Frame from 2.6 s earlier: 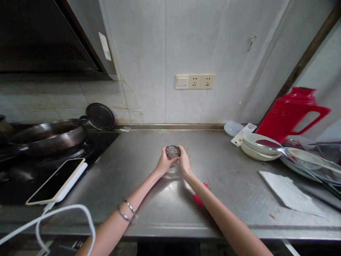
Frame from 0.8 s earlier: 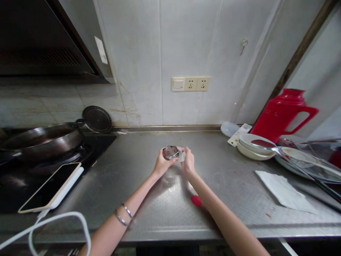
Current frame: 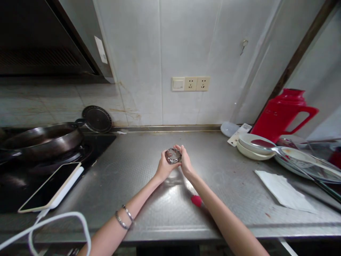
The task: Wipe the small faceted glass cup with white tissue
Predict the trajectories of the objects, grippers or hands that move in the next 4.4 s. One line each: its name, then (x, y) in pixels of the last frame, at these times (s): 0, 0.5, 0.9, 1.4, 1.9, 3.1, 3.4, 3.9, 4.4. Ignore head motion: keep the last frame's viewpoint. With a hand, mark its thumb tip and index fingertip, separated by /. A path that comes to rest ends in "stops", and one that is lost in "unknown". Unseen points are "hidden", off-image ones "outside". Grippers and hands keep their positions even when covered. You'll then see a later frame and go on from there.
small folded white tissue: (178, 151) (180, 151) (181, 158) (175, 149) (178, 149) (175, 150) (182, 147) (175, 150) (179, 148)
left hand: (181, 164)/(170, 151) (179, 165)/(173, 150) (177, 161)/(172, 150) (177, 162)/(165, 150) (178, 167)/(171, 150) (176, 159)/(164, 149) (179, 162)/(172, 151) (176, 160)/(163, 149) (178, 165)/(170, 150)

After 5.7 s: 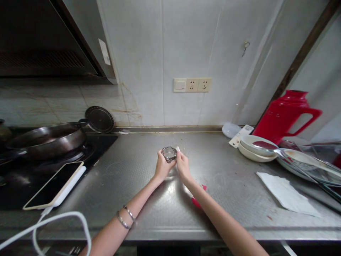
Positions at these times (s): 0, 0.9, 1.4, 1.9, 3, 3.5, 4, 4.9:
small faceted glass cup: (169, 154) (164, 150) (167, 153) (175, 153) (236, 162) (236, 163) (235, 163) (236, 165)
small folded white tissue: (178, 149) (171, 169) stops
left hand: (176, 160)/(164, 151) (169, 158)/(161, 146) (172, 163)/(166, 148) (179, 164)/(174, 148) (240, 176)/(232, 158) (239, 176)/(231, 160) (239, 176)/(232, 160) (194, 151)/(193, 146)
right hand: (177, 151)/(171, 156) (169, 162)/(167, 164) (174, 159)/(173, 148) (177, 160)/(177, 148) (241, 167)/(238, 159) (239, 168)/(237, 160) (239, 169)/(236, 161) (212, 146)/(209, 142)

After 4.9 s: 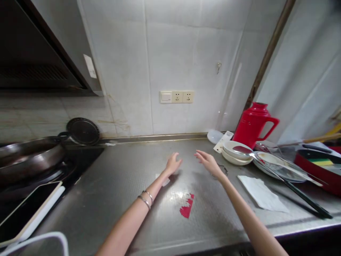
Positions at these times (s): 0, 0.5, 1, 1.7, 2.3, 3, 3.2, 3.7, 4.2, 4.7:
small faceted glass cup: (223, 170) (223, 170) (223, 170) (223, 170) (223, 170) (215, 169) (200, 164) (128, 168) (98, 185) (99, 188)
left hand: (181, 160)/(180, 155) (147, 166)/(148, 164) (146, 170)/(148, 164) (151, 170)/(153, 170) (201, 176)/(198, 163) (217, 179)/(214, 167) (200, 174)/(198, 159) (127, 178)/(127, 162) (96, 195)/(97, 178) (95, 198)/(95, 180)
right hand: (196, 155)/(194, 151) (164, 168)/(161, 164) (165, 169)/(162, 165) (173, 162)/(169, 158) (224, 177)/(230, 160) (219, 176)/(223, 160) (203, 171)/(207, 155) (131, 177)/(137, 155) (99, 195)/(109, 168) (99, 197)/(108, 170)

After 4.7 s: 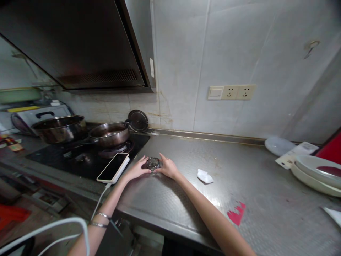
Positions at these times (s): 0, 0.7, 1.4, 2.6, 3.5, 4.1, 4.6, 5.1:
small folded white tissue: (205, 176) (205, 176) (205, 176) (189, 179) (152, 181) (152, 171) stops
left hand: (151, 171)/(149, 158) (150, 172)/(149, 159) (172, 172)/(173, 165) (189, 175)/(189, 177) (142, 182)/(146, 182) (145, 173)/(144, 165) (154, 178)/(144, 162) (154, 174)/(150, 164)
right hand: (154, 172)/(159, 153) (153, 173)/(158, 153) (196, 164)/(192, 161) (195, 179)/(190, 171) (164, 180)/(159, 182) (163, 172)/(160, 170) (163, 173)/(161, 161) (154, 175)/(155, 159)

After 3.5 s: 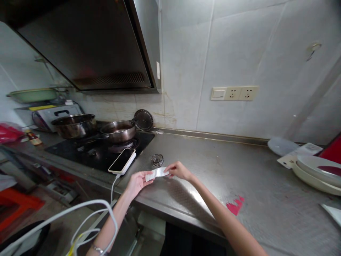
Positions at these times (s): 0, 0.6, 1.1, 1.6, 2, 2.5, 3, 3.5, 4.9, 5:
small faceted glass cup: (157, 160) (157, 160) (157, 160) (157, 159) (158, 159) (159, 159) (188, 159) (204, 167) stops
small folded white tissue: (157, 174) (157, 165) (158, 166) (157, 164) (157, 164) (159, 164) (187, 165) (204, 173) stops
left hand: (148, 173)/(152, 174) (150, 166)/(150, 159) (159, 171)/(150, 157) (159, 167)/(155, 159) (157, 167)/(157, 160) (157, 166)/(157, 159) (185, 167)/(183, 158) (201, 175)/(200, 167) stops
right hand: (168, 172)/(164, 174) (167, 166)/(164, 164) (167, 167)/(165, 157) (159, 169)/(160, 154) (160, 167)/(159, 157) (161, 166)/(161, 158) (191, 168)/(190, 156) (208, 177)/(207, 163) stops

